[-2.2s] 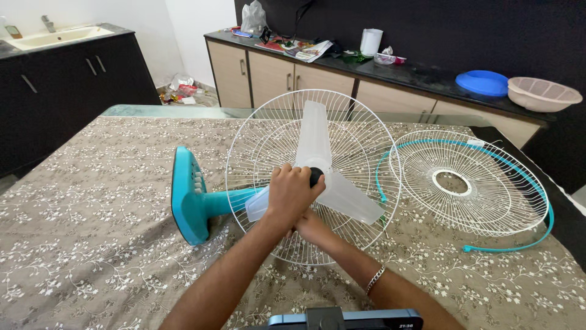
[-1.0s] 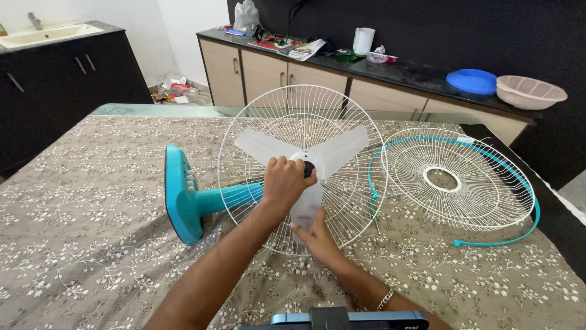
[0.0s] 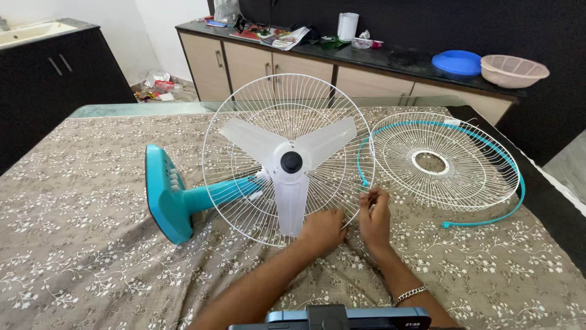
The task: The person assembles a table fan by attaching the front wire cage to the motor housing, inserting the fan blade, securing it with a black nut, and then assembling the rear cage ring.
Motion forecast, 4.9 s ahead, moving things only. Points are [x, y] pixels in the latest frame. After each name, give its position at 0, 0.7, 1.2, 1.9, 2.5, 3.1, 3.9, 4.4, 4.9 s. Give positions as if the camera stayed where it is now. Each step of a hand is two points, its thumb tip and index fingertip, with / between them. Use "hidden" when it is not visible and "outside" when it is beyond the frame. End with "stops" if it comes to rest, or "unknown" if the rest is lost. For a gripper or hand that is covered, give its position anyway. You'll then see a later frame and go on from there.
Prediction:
teal and white table fan: [233, 190] [224, 178] [206, 163] [135, 134] [60, 171] stops
white three-wing fan blade: [291, 163] [259, 131] [231, 107] [82, 86] [9, 206] [15, 210] [23, 211] stops
black blade nut: [291, 162] [254, 124] [220, 101] hidden hidden hidden hidden hidden hidden
teal plastic cage ring: [441, 171] [441, 171] [441, 171] [441, 171] [441, 171] [441, 171] [434, 171] [442, 164] [420, 128]
left hand: [347, 231]/[339, 217] [322, 155]/[316, 157] [287, 112]/[280, 121] [44, 60]/[64, 70] outside outside [255, 158]/[244, 152] [274, 187]/[268, 179] [280, 193]/[275, 179]
right hand: [363, 196]/[370, 192] [345, 211]/[348, 205] [337, 213]/[342, 210] [327, 219]/[332, 214] [325, 222]/[328, 216] [369, 191]/[372, 195] [467, 219]/[481, 229] [505, 205]/[510, 211] [485, 176]/[480, 177]

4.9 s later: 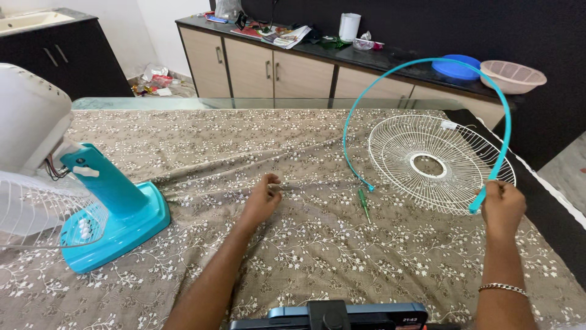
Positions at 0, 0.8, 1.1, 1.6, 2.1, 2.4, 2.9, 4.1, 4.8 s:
teal plastic cage ring: [427, 133] [281, 162] [275, 175] [274, 170] [275, 171] [274, 172] [272, 176] stops
left hand: [281, 194]/[277, 179] [275, 201]/[273, 197] [252, 199]/[246, 191] [272, 204]/[265, 191] [272, 206]/[269, 200] [272, 203]/[267, 203] [262, 213]/[249, 216] [290, 196]/[290, 190] [286, 195]/[290, 191]
right hand: [491, 184]/[486, 185] [345, 195]/[348, 196] [337, 205]/[345, 206] [420, 199]/[422, 192] [408, 196]/[413, 193] [401, 200]/[405, 197] [407, 208]/[405, 198] [304, 192]/[300, 191] [296, 201]/[296, 193]

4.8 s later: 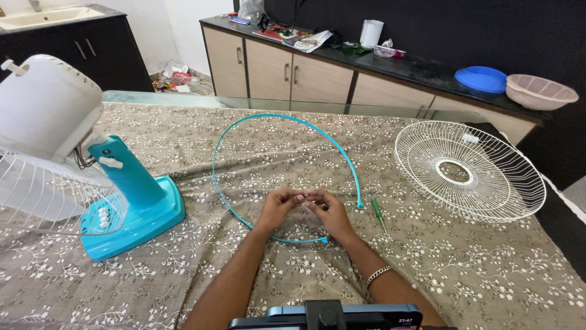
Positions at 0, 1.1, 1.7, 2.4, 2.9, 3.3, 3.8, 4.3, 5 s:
left hand: [299, 198]/[302, 194] [298, 199]/[289, 195] [299, 200]/[287, 197] [299, 202]/[294, 194] [303, 205]/[302, 192] [305, 211]/[301, 197] [309, 212]/[303, 205] [308, 213]/[301, 199] [310, 213]/[305, 205]
right hand: [309, 204]/[309, 196] [305, 212]/[310, 199] [302, 217]/[307, 203] [309, 205]/[307, 204] [311, 204]/[307, 206] stops

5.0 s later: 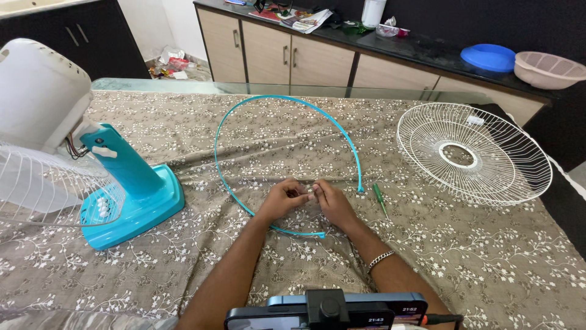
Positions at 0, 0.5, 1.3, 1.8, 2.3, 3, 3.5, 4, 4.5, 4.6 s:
teal plastic cage ring: [287, 164] [287, 164] [287, 164] [287, 164] [287, 164] [287, 168] [281, 169] [268, 169] stops
left hand: [311, 199]/[306, 192] [309, 198]/[303, 188] [309, 199]/[302, 179] [303, 187]/[299, 179] [296, 193]/[298, 182] [298, 193]/[297, 187] [316, 205]/[314, 185] [296, 181]/[304, 168] [314, 207]/[315, 190] [313, 206]/[315, 189]
right hand: [315, 186]/[314, 190] [316, 186]/[316, 185] [319, 183]/[316, 186] [322, 182]/[320, 180] [347, 167]/[348, 164] [359, 170]/[371, 177] [332, 185]/[342, 189] [313, 192]/[321, 195] stops

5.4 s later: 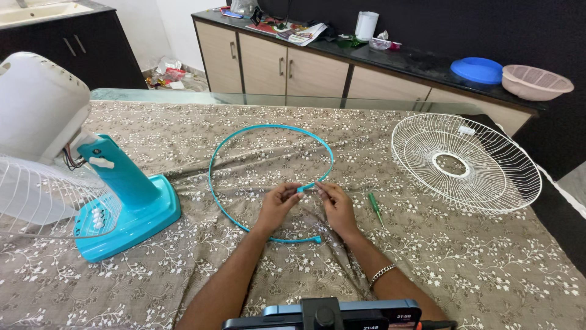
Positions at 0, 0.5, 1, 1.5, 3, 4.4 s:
teal plastic cage ring: [271, 181] [271, 180] [271, 180] [272, 180] [273, 181] [279, 156]

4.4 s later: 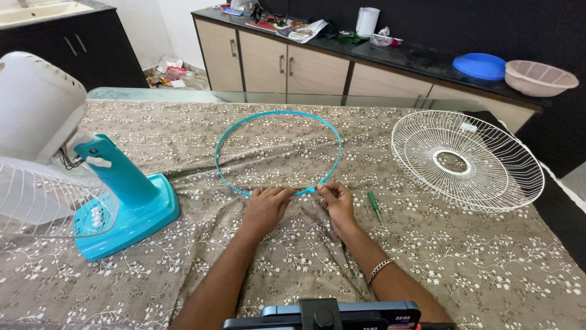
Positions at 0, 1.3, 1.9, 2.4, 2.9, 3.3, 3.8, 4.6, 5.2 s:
teal plastic cage ring: [278, 154] [282, 156] [282, 158] [280, 157] [282, 156] [302, 152] [329, 147] [328, 148] [325, 149]
left hand: [290, 198]/[294, 192] [294, 201]/[295, 195] [297, 203]/[296, 197] [295, 203]/[296, 197] [295, 201]/[296, 196] [293, 197]/[292, 188] [295, 206]/[292, 198] [298, 199]/[297, 198] [311, 190]/[312, 187]
right hand: [322, 188]/[323, 188] [323, 186]/[325, 186] [323, 186]/[325, 186] [321, 187]/[324, 188] [315, 193]/[320, 189] [315, 194]/[323, 191] [330, 185]/[339, 185] [334, 184]/[344, 183] [324, 190]/[335, 189]

